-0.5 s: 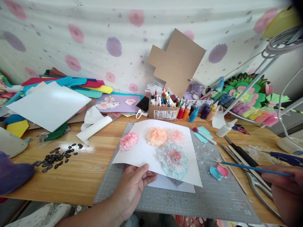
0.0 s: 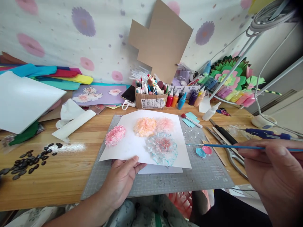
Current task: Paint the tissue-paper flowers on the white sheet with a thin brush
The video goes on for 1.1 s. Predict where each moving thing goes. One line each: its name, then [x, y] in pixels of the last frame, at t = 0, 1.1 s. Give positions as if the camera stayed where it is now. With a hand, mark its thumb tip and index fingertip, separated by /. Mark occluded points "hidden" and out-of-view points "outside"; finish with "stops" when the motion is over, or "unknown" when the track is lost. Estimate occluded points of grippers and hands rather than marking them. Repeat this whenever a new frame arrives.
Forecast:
thin blue paintbrush: [246, 148] [214, 158]
left hand: [141, 155]/[139, 151] [141, 155]/[141, 143]
right hand: [260, 144]/[263, 150] [219, 161]/[215, 156]

